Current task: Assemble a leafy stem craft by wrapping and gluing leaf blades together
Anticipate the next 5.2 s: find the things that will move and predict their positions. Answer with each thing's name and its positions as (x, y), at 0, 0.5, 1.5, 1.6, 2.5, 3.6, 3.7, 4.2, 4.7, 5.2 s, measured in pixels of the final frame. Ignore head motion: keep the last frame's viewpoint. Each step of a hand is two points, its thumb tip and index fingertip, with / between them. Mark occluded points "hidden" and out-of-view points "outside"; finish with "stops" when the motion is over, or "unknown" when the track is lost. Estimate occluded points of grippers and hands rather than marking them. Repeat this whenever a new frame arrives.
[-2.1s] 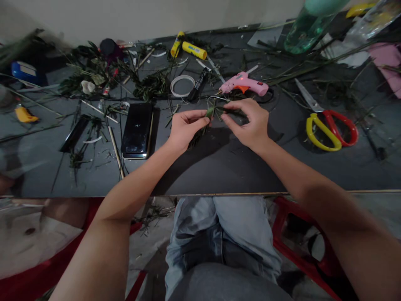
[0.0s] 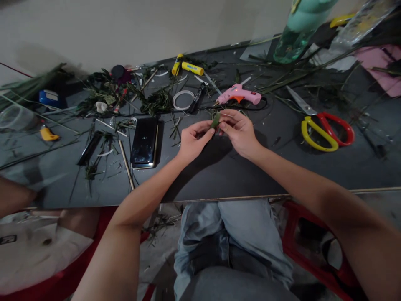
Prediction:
green leafy stem craft: (212, 127) (207, 132) (206, 139) (206, 141) (211, 134) (212, 148) (208, 148) (207, 144) (209, 135) (210, 139)
left hand: (216, 130)/(216, 124) (213, 129)/(211, 121) (213, 133)/(213, 130) (213, 133)/(213, 130) (216, 130)/(216, 123) (224, 141)/(223, 136) (221, 141)/(220, 136) (215, 136)/(216, 130) (213, 132)/(215, 125) (213, 134)/(214, 125)
right hand: (218, 125)/(217, 115) (208, 134)/(211, 126) (243, 100)/(241, 94) (242, 101)/(239, 102) (212, 126)/(219, 132) (239, 123)/(235, 93) (247, 113)/(239, 85) (240, 102)/(237, 103) (221, 122)/(225, 125) (215, 131)/(210, 132)

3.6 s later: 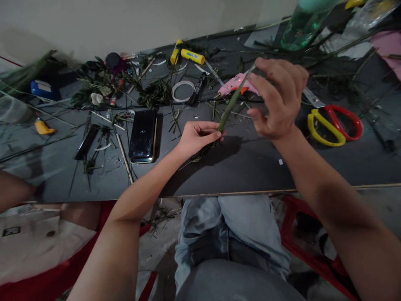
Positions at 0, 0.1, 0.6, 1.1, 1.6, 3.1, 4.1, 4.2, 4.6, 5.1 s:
green leafy stem craft: (213, 142) (209, 142) (208, 138) (210, 129) (211, 133) (212, 147) (218, 142) (217, 143) (216, 143) (214, 145)
left hand: (226, 135)/(225, 130) (223, 135)/(222, 130) (216, 130)/(217, 124) (214, 126)/(217, 118) (215, 128)/(215, 118) (229, 133)/(221, 137) (225, 125)/(226, 124) (224, 125)/(226, 124) (224, 125)/(225, 122) (223, 125)/(221, 120)
right hand: (243, 116)/(239, 82) (252, 104)/(244, 72) (244, 93)/(240, 94) (223, 114)/(227, 118) (217, 124)/(211, 125) (217, 125)/(208, 125) (225, 120)/(220, 118) (223, 121)/(219, 120) (220, 122)/(217, 121) (216, 126)/(211, 127)

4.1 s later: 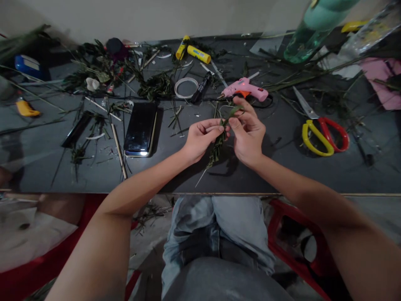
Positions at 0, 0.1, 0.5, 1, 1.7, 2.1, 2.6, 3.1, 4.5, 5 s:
green leafy stem craft: (219, 142) (218, 142) (217, 142) (215, 145) (214, 146) (214, 143) (218, 143) (215, 138) (216, 133) (210, 133)
left hand: (227, 126)/(228, 125) (227, 125)/(228, 125) (226, 125)/(227, 123) (226, 126)/(224, 121) (225, 130)/(222, 126) (222, 126)/(220, 119) (226, 122)/(225, 121) (226, 130)/(224, 122) (223, 124)/(224, 117) (217, 116)/(216, 115)
right hand: (229, 120)/(223, 118) (226, 122)/(222, 120) (224, 122)/(220, 121) (220, 126)/(214, 126) (215, 128)/(209, 128) (215, 124)/(216, 123) (224, 118)/(220, 118) (227, 117)/(230, 128) (216, 120)/(222, 124) (215, 125)/(223, 135)

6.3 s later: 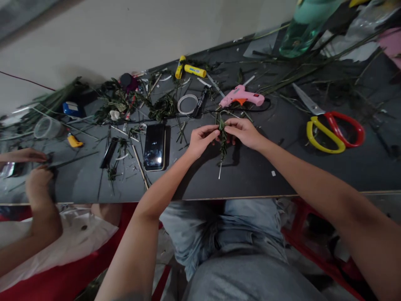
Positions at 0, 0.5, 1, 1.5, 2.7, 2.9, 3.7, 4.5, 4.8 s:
left hand: (221, 131)/(221, 128) (218, 129)/(218, 130) (219, 130)/(217, 132) (221, 128)/(220, 123) (221, 129)/(221, 127) (219, 128)/(221, 125) (212, 126)/(215, 126) (210, 123)/(215, 124) (220, 132)/(221, 125)
right hand: (219, 131)/(223, 132) (215, 127)/(223, 134) (215, 129)/(223, 136) (218, 129)/(227, 134) (216, 136)/(224, 132) (219, 128)/(224, 131) (234, 115)/(234, 132) (222, 120)/(224, 129) (231, 112)/(231, 121)

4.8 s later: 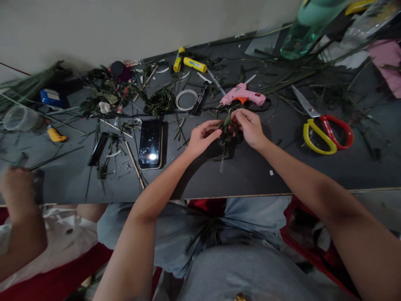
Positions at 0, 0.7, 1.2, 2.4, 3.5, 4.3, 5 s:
green leafy stem craft: (226, 135) (230, 121) (234, 121) (214, 140) (214, 146) (211, 143) (212, 147)
left hand: (222, 130)/(222, 123) (226, 140)/(223, 133) (227, 140)/(225, 134) (205, 121)/(214, 130) (215, 126)/(215, 125) (210, 126)/(210, 121) (216, 124)/(212, 127)
right hand: (235, 110)/(232, 119) (251, 100)/(242, 111) (257, 95)/(246, 105) (233, 122)/(231, 133) (241, 108)/(232, 115) (230, 116)/(229, 120) (210, 142)/(213, 140)

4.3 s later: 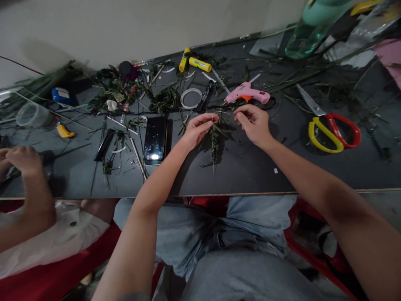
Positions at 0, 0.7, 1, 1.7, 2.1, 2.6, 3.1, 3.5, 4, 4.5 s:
green leafy stem craft: (215, 140) (216, 143) (225, 137) (227, 137) (229, 137) (225, 135) (228, 129) (228, 130) (229, 129) (231, 125)
left hand: (214, 123)/(215, 118) (221, 121)/(216, 124) (221, 120)/(221, 119) (212, 118)/(218, 121) (211, 124)/(216, 122) (222, 133)/(220, 118) (216, 125)/(217, 117) (218, 129)/(217, 123) (225, 127)/(223, 122) (228, 121)/(226, 116)
right hand: (234, 113)/(233, 117) (214, 138)/(217, 137) (223, 126)/(220, 128) (225, 130)/(218, 127) (229, 128)/(217, 126) (220, 126)/(222, 122) (226, 118)/(222, 127) (227, 116)/(222, 124) (223, 120)/(219, 121) (228, 116)/(225, 113)

